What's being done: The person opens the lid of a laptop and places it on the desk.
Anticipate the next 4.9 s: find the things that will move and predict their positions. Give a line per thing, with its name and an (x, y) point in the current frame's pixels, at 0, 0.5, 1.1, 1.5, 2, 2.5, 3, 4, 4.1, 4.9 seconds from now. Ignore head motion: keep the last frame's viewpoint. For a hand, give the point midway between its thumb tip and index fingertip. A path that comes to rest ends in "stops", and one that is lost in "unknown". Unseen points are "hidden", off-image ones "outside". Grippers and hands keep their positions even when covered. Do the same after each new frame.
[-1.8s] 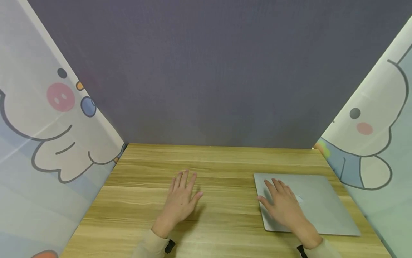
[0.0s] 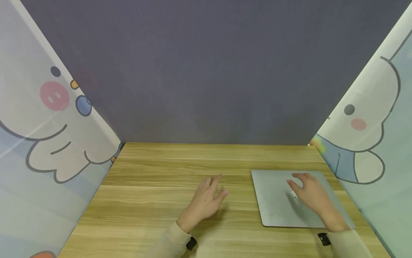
left hand: (224, 186) (229, 187) (237, 187) (242, 189) (250, 192) (256, 193) (259, 192) (262, 194) stops
right hand: (293, 181) (304, 181) (312, 183) (320, 183) (328, 184) (333, 185) (332, 186) (333, 190) (333, 190) (335, 196)

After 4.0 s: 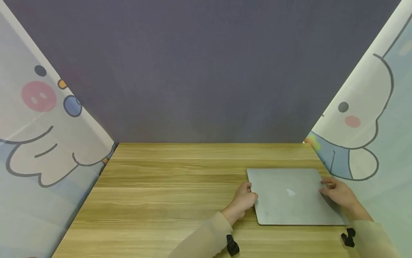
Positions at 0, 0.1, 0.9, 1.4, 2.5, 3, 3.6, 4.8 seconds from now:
silver laptop: (294, 196) (294, 195) (293, 196) (290, 194) (274, 189) (265, 186) (251, 184) (230, 186)
left hand: (257, 194) (257, 194) (254, 195) (251, 191) (235, 182) (226, 179) (212, 179) (191, 183)

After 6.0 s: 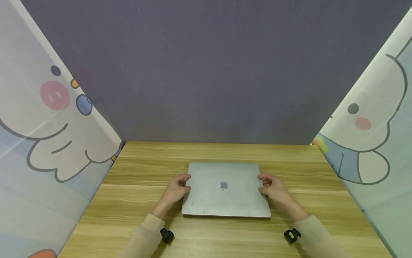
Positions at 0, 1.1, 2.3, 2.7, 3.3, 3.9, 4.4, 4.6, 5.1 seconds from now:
left hand: (189, 186) (188, 188) (187, 194) (188, 197) (190, 201) unknown
right hand: (261, 187) (261, 190) (261, 194) (258, 195) (242, 207) (232, 213) stops

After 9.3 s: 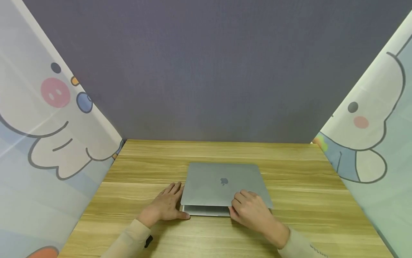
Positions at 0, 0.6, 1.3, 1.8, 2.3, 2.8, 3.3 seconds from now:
right hand: (234, 210) (234, 206) (237, 200) (238, 195) (239, 187) (239, 182) (238, 177)

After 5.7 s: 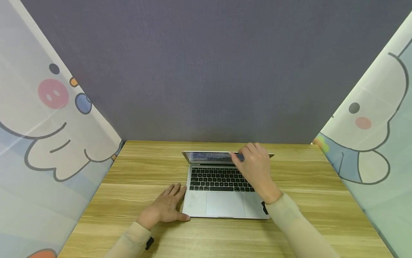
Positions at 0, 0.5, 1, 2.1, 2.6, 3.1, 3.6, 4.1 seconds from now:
silver laptop: (225, 184) (226, 183) (226, 182) (226, 180) (226, 179) (226, 178) stops
right hand: (236, 156) (236, 152) (236, 148) (236, 144) (235, 141) (235, 137) (235, 133) (234, 132)

